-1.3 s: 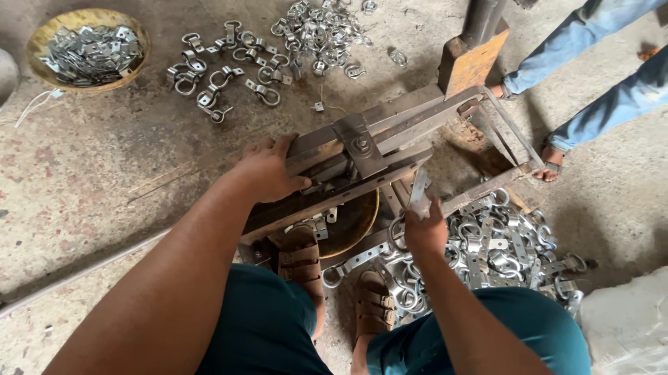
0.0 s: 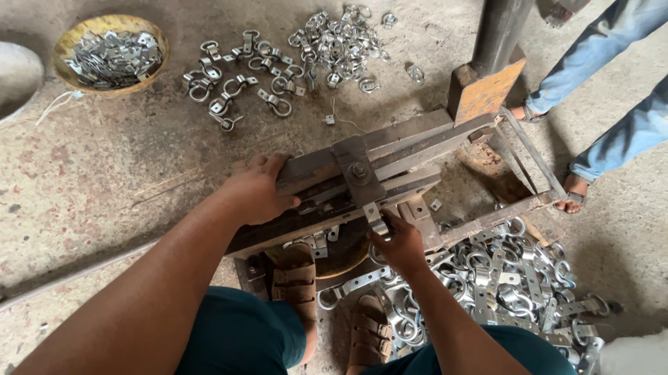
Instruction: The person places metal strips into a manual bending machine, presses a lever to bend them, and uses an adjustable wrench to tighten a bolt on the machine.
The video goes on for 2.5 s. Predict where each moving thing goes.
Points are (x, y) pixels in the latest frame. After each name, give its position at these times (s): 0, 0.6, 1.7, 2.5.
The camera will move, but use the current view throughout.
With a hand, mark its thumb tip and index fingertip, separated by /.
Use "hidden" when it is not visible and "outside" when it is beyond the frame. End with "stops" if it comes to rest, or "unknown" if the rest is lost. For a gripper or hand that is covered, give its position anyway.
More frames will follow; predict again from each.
left hand: (298, 204)/(285, 154) (298, 200)/(283, 159) (298, 185)/(291, 155) (298, 184)/(293, 154)

